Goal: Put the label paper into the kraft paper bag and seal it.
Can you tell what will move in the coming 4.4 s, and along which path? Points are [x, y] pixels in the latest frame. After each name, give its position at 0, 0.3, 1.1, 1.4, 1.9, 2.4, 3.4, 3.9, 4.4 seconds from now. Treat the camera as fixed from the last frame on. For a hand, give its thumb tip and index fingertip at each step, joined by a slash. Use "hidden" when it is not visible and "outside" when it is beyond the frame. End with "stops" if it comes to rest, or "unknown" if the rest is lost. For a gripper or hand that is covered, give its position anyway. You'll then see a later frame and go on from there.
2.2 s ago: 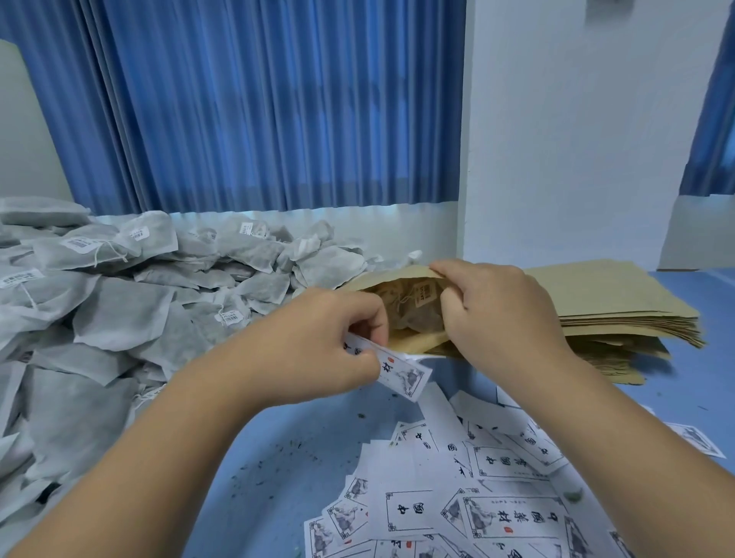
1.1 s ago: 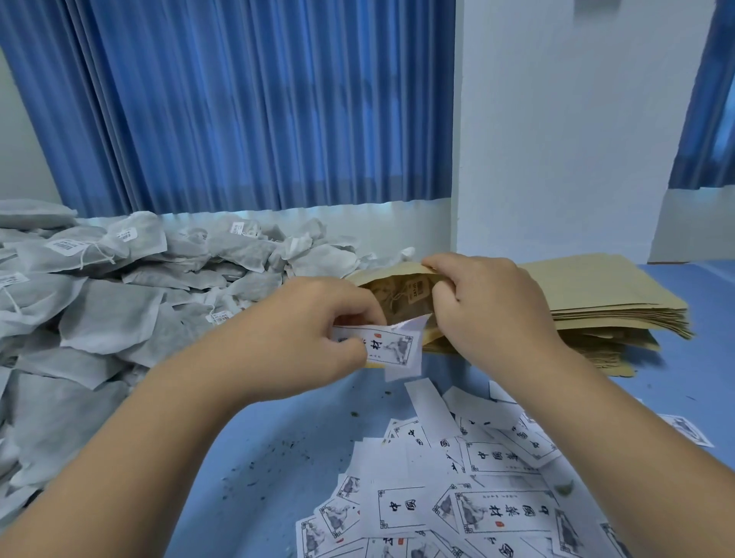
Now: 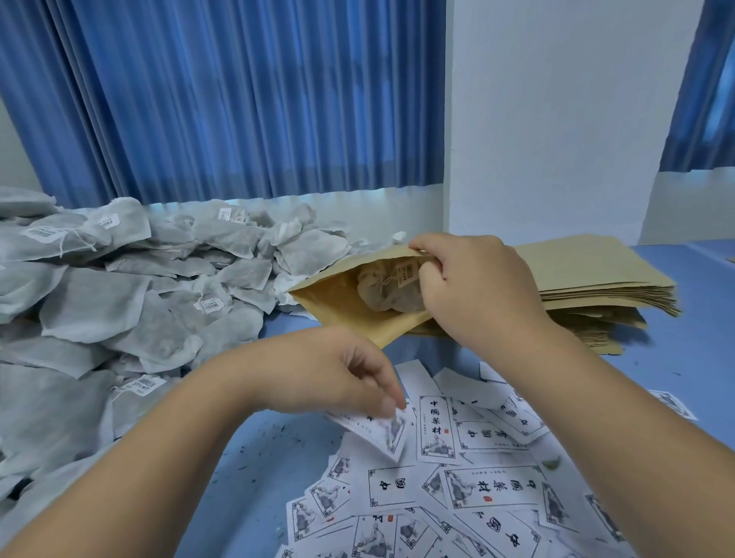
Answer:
kraft paper bag with clear window: [379, 292] [392, 286] [383, 288] [386, 291] [388, 292] [355, 372] [350, 429] [359, 428] [359, 419]
white printed label paper: [377, 428] [369, 325] hidden hidden hidden hidden hidden hidden hidden
left hand: [394, 410]/[406, 413] [365, 319]/[388, 315] [363, 325]/[383, 330] [320, 323]/[345, 323] [356, 268]/[343, 228] [267, 377]/[355, 302] outside/[390, 503] outside/[313, 509] [297, 542]/[287, 532]
right hand: [433, 256]/[414, 248] [431, 256]/[412, 248] [433, 259]/[412, 253] [431, 259]/[413, 253] [437, 253]/[416, 243] [433, 322]/[384, 295] outside/[428, 545] [473, 468]/[501, 506] [468, 506]/[469, 512]

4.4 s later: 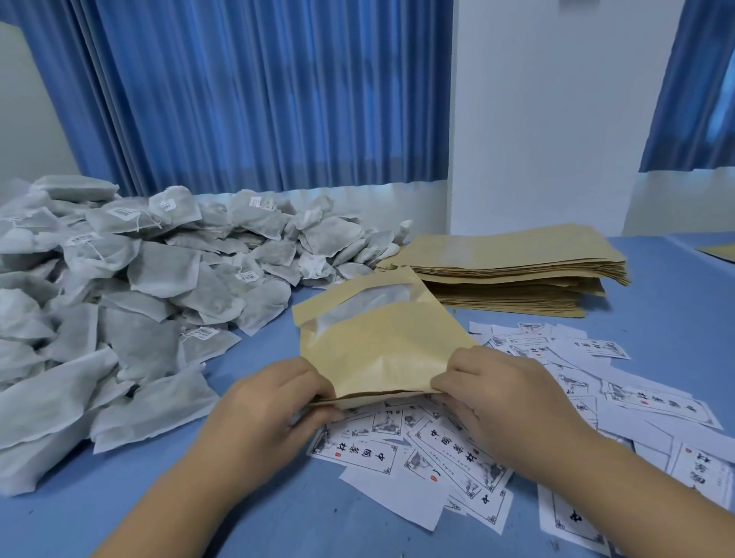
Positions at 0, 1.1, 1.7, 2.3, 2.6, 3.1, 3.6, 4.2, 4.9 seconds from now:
kraft paper bag with clear window: [377, 338] [383, 341] [366, 340] [361, 349] [361, 350] [365, 347] [379, 347] [396, 348] [396, 352]
left hand: [338, 403]/[329, 404] [345, 409]/[342, 415] [352, 434]/[353, 418] [356, 421]/[358, 411] [348, 404]/[341, 417] [362, 411]/[355, 415] [359, 415]/[355, 409] [346, 403]/[354, 402] [329, 406]/[324, 413]
right hand: [451, 400]/[451, 400] [425, 412]/[429, 409] [442, 413]/[433, 417] [453, 409]/[436, 406] [441, 411]/[428, 408] [440, 396]/[429, 409] [436, 399]/[432, 413] [434, 390]/[420, 401] [446, 426]/[442, 425]

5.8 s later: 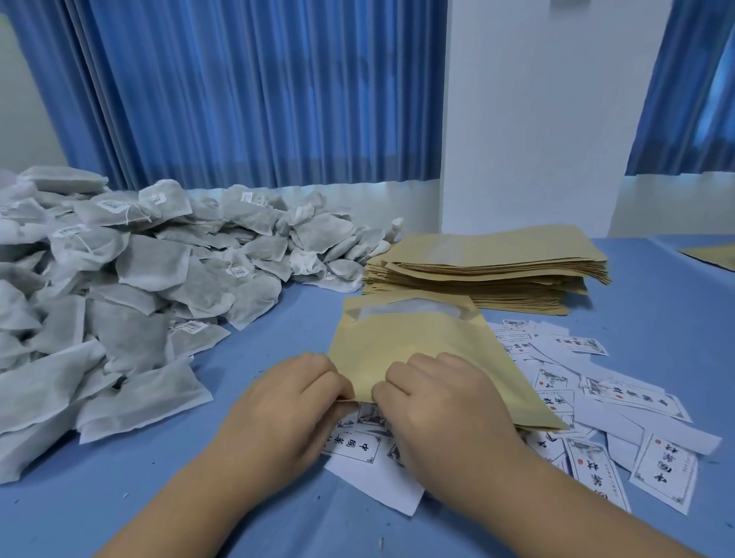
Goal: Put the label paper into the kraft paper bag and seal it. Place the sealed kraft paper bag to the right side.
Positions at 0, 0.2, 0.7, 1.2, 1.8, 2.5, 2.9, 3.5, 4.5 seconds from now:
kraft paper bag with clear window: [419, 349] [423, 347] [399, 345] [451, 276] [699, 156] outside outside outside outside
left hand: [348, 390]/[338, 398] [330, 387]/[329, 395] [324, 377]/[333, 372] [360, 317]/[330, 284] [570, 251]/[543, 238] outside outside outside outside
right hand: [418, 415]/[407, 423] [418, 425]/[409, 425] [423, 423]/[410, 371] [543, 291]/[523, 299] outside outside outside outside outside

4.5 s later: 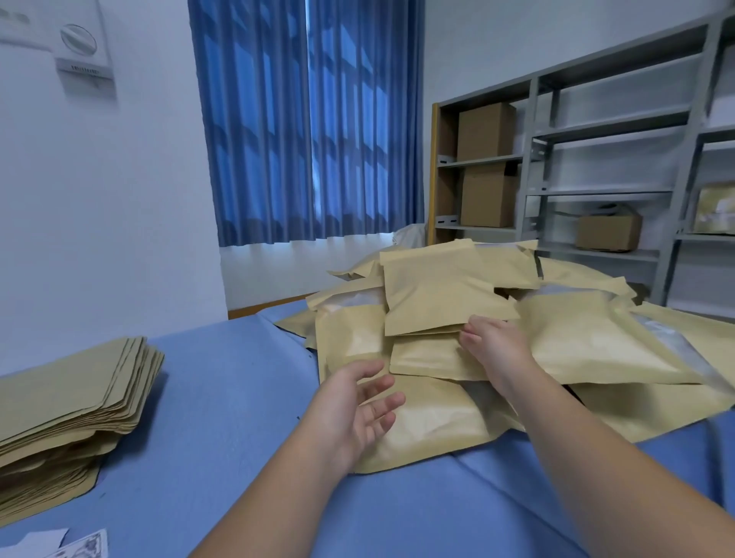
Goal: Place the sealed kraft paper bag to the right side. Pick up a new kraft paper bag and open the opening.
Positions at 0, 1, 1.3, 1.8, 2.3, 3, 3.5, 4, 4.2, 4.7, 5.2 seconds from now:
kraft paper bag with clear window: [442, 290] [401, 298] [401, 298] [401, 298] [401, 298] hidden hidden hidden hidden hidden hidden
kraft paper bag: [57, 385] [57, 385] [57, 385] [57, 385] outside hidden hidden hidden hidden hidden hidden
left hand: [385, 368]/[389, 366] [13, 467]/[36, 458] outside outside outside outside outside outside outside outside outside
right hand: [470, 318]/[469, 321] [156, 443]/[152, 448] outside outside outside outside outside outside unknown

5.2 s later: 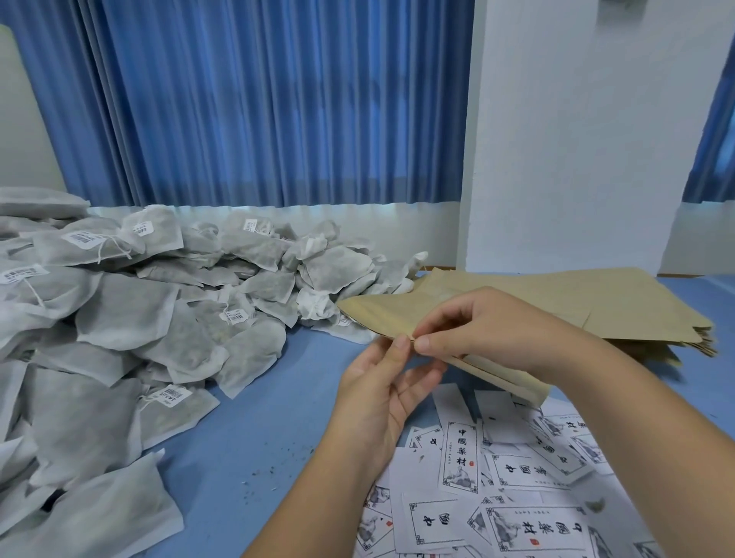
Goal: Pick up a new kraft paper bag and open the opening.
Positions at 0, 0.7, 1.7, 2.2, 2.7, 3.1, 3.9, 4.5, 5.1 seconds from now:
kraft paper bag: [465, 319] [472, 321] [475, 322] [473, 322] [467, 328] [464, 322] [460, 324] [461, 329] [449, 330]
left hand: [409, 336]/[420, 330] [416, 348]/[429, 338] [426, 348]/[436, 338] [429, 350]/[437, 333] [413, 360]/[433, 354] [414, 362]/[432, 362] [397, 365]/[411, 362] [412, 378]/[426, 360] [402, 373]/[421, 367]
right hand: [413, 344]/[410, 341] [427, 359]/[422, 344] [427, 358]/[428, 358] [428, 349]/[428, 357] [407, 354]/[412, 354] [423, 354]/[439, 357] [413, 354]/[432, 362] [425, 351]/[437, 358] [406, 334]/[403, 327]

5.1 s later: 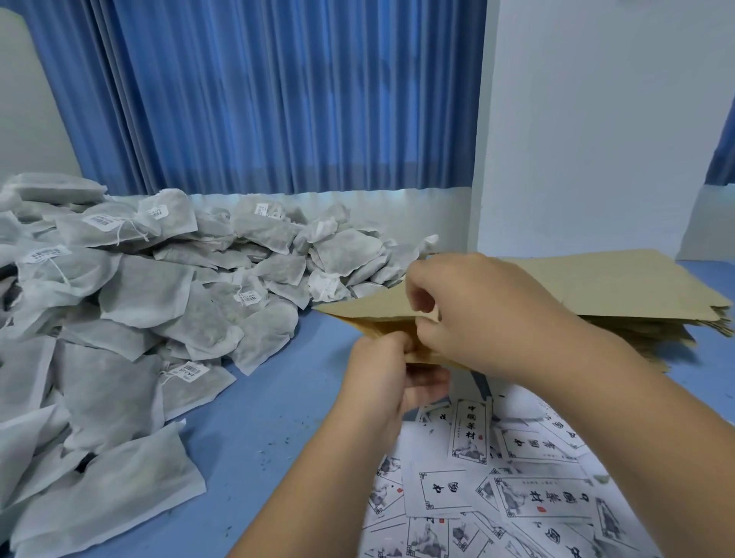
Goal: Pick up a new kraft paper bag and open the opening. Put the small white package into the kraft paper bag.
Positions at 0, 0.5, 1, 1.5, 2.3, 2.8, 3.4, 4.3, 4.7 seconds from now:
kraft paper bag: [459, 308] [441, 294] [430, 300] [445, 320] [439, 320] [448, 319] [482, 313] [459, 329] [446, 318]
small white package: [146, 290] [146, 290] [146, 290] [146, 290] [150, 279] [218, 287] [423, 361] [453, 364] [416, 342]
left hand: [412, 349]/[431, 343] [400, 345]/[403, 336] [369, 352]/[378, 344] [317, 302]/[335, 319] [207, 314]/[209, 297] [226, 306]/[226, 277] [400, 379]/[410, 326] [416, 352]/[424, 369] [287, 326]/[284, 302]
right hand: [416, 309]/[414, 302] [460, 286]/[437, 278] [454, 293]/[423, 289] [436, 310]/[393, 303] [428, 315]/[393, 312] [431, 316]/[392, 310] [447, 304]/[416, 298] [428, 314]/[398, 314] [441, 315]/[417, 308]

